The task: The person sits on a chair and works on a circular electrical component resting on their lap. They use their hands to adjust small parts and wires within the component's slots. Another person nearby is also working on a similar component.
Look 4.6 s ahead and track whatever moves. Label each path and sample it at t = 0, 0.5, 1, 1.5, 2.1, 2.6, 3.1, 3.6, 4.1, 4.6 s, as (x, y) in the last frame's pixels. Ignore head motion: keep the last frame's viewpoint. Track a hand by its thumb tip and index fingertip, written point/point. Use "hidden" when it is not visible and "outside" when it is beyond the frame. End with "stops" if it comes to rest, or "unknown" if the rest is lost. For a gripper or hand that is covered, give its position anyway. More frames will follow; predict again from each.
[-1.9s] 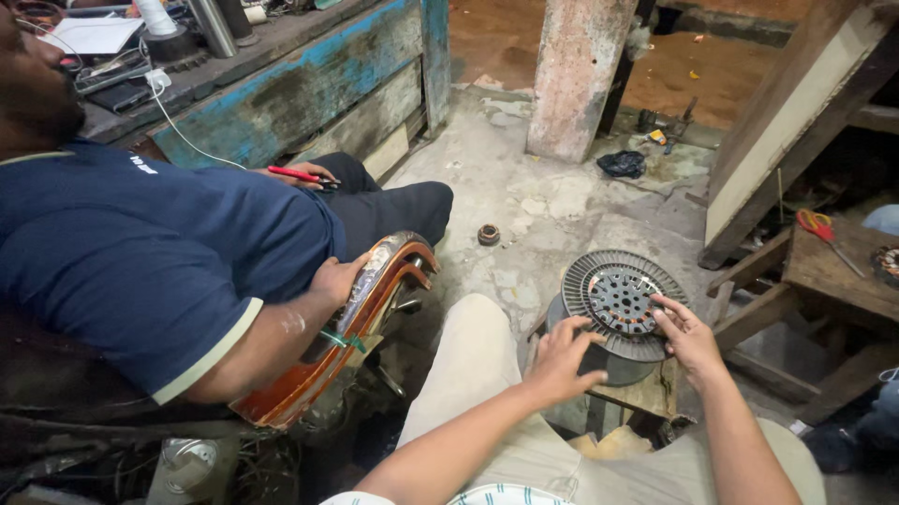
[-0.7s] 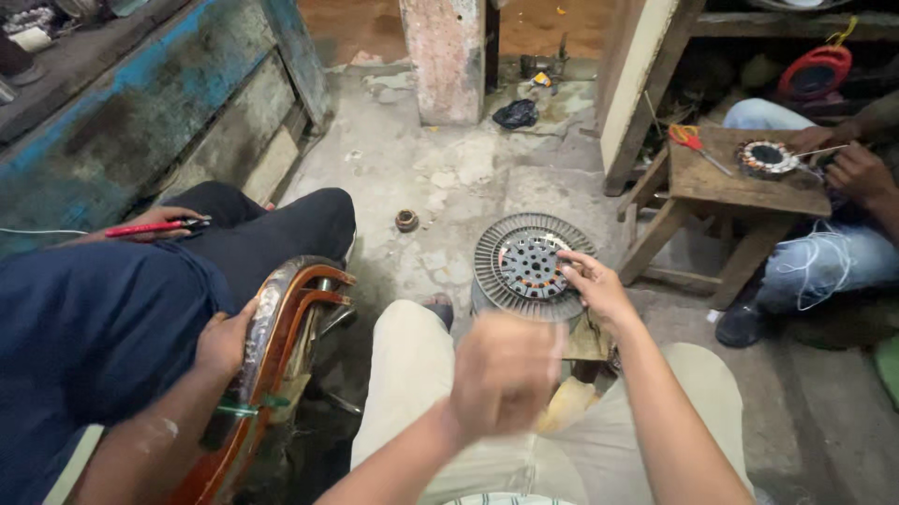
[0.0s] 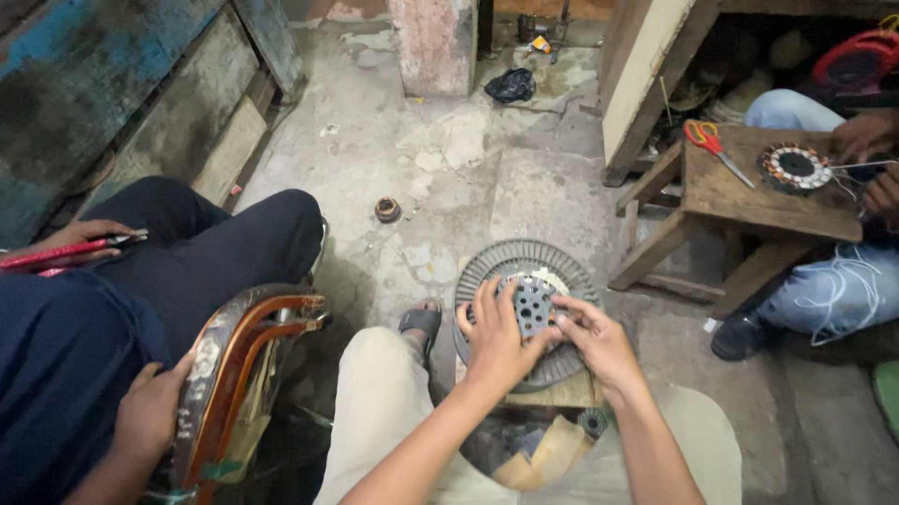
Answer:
dark round slotted motor stator with copper windings: (525, 307) (534, 331) (525, 333) (522, 323) stops
left hand: (559, 343)/(510, 283) (546, 375)/(529, 293) (515, 383)/(521, 303) (541, 342)/(509, 277) (537, 343)/(516, 274) (540, 340)/(531, 282) stops
right hand: (559, 323)/(553, 303) (559, 347)/(550, 328) (558, 341)/(548, 341) (549, 340)/(542, 329) (552, 337)/(542, 333) (549, 334)/(539, 330) (582, 322)/(570, 320) (652, 338)/(647, 330) (803, 372)/(787, 350) (863, 328)/(850, 313)

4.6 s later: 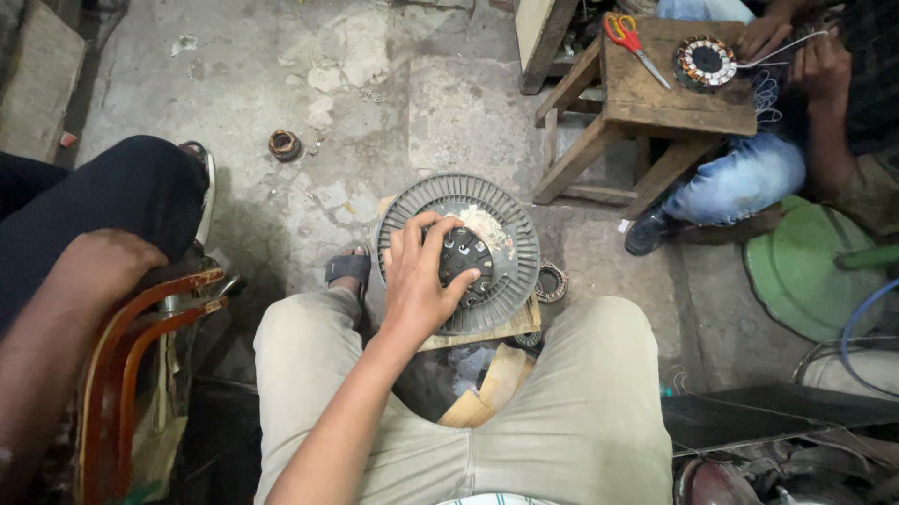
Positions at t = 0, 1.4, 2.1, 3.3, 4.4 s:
right hand: (786, 234)/(776, 219) (705, 274)/(699, 239) (494, 276)/(504, 271) (491, 280)/(489, 268) (495, 288)/(491, 278)

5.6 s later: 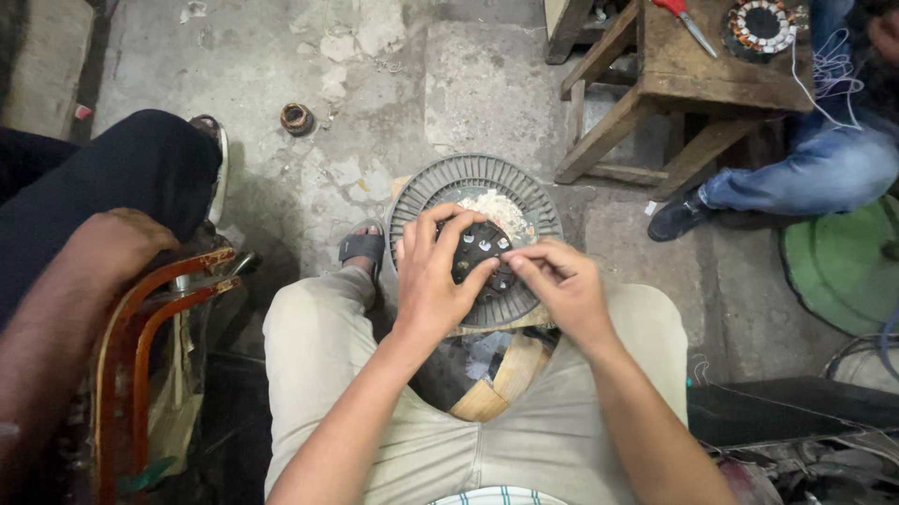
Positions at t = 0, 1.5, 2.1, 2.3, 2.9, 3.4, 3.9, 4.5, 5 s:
right hand: (517, 264)/(509, 257) (534, 290)/(532, 278) (522, 289)/(523, 277) (532, 288)/(532, 278) (525, 295)/(525, 285) (527, 287)/(526, 279) (537, 267)/(533, 266) (530, 262)/(525, 262) (510, 264)/(501, 258)

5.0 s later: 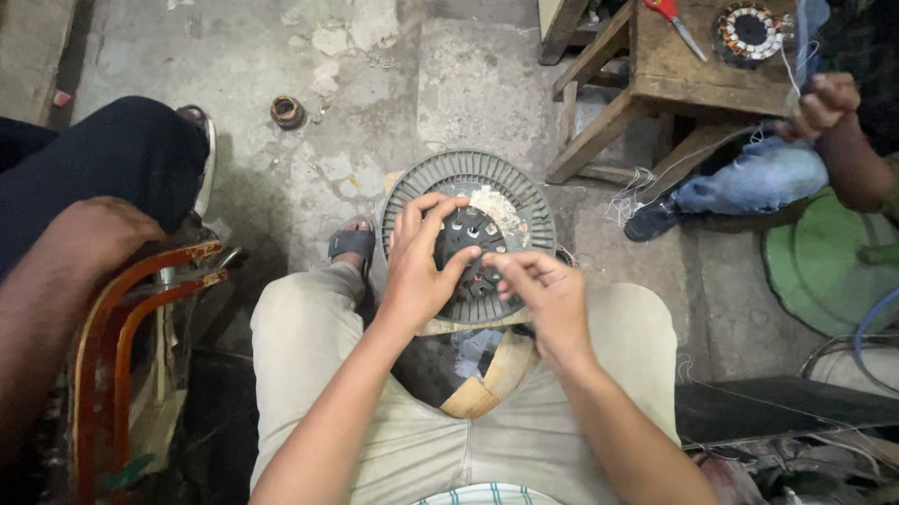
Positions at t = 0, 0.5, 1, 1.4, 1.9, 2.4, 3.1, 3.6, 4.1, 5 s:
left hand: (478, 256)/(463, 200) (490, 262)/(468, 213) (492, 270)/(475, 223) (486, 256)/(460, 212) (486, 257)/(462, 211) (487, 254)/(461, 209) (493, 264)/(470, 216) (493, 268)/(478, 221) (487, 255)/(463, 209) (486, 254)/(462, 208)
right hand: (501, 265)/(493, 259) (520, 252)/(517, 245) (506, 257)/(501, 242) (525, 281)/(523, 267) (529, 274)/(529, 256) (492, 291)/(489, 279) (525, 247)/(526, 244) (507, 253)/(503, 240) (531, 279)/(531, 265) (527, 279)/(527, 266)

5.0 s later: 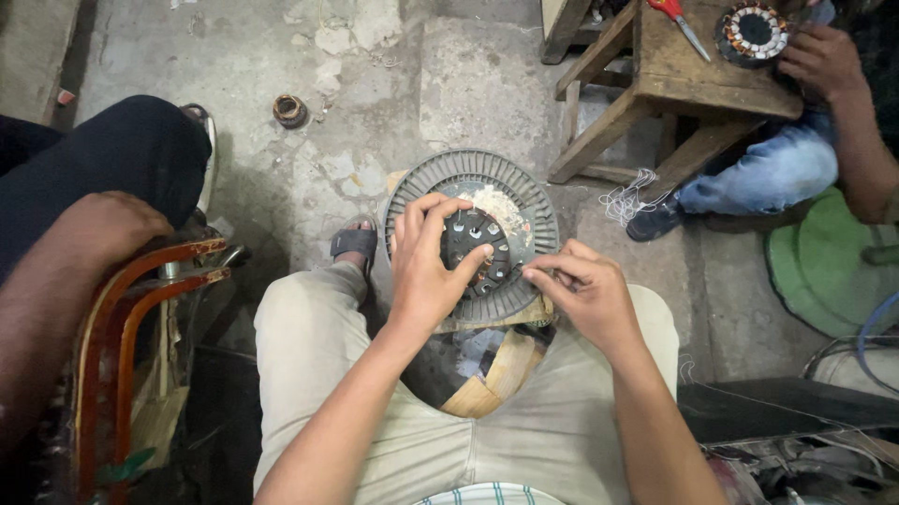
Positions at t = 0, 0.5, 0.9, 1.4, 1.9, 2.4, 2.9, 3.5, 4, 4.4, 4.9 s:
left hand: (487, 252)/(463, 206) (488, 252)/(464, 206) (490, 263)/(468, 207) (491, 264)/(474, 215) (484, 264)/(469, 217) (481, 255)/(459, 206) (481, 254)/(459, 206) (482, 258)/(460, 208) (483, 258)/(463, 207) (487, 261)/(467, 207) (495, 269)/(480, 220)
right hand: (528, 277)/(528, 265) (519, 279)/(518, 263) (511, 262)/(501, 252) (527, 248)/(527, 242) (504, 269)/(504, 259) (524, 276)/(522, 264) (519, 281)/(518, 270) (516, 279)/(517, 268) (499, 281)/(495, 269) (506, 266)/(492, 254) (526, 250)/(524, 246)

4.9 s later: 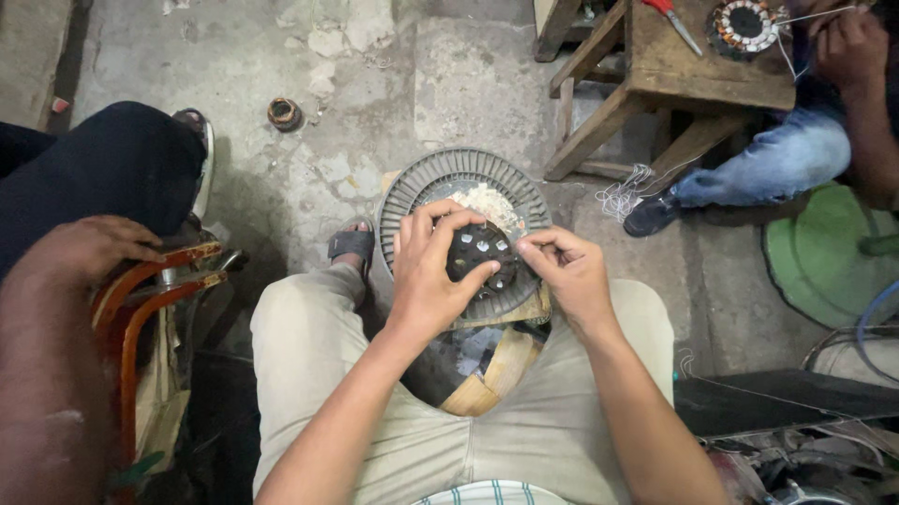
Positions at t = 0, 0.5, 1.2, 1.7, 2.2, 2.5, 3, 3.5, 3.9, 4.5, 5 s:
left hand: (494, 268)/(477, 219) (488, 260)/(467, 216) (486, 256)/(461, 208) (484, 262)/(469, 209) (490, 265)/(472, 215) (492, 264)/(474, 216) (485, 257)/(464, 211) (491, 254)/(464, 208) (505, 259)/(483, 211) (513, 264)/(487, 218) (505, 266)/(481, 219)
right hand: (525, 248)/(523, 245) (512, 274)/(511, 265) (517, 271)/(514, 257) (503, 269)/(491, 253) (530, 248)/(524, 244) (530, 247)/(527, 248) (506, 272)/(506, 262) (524, 275)/(524, 262) (544, 266)/(541, 254) (555, 264)/(553, 250) (542, 277)/(538, 264)

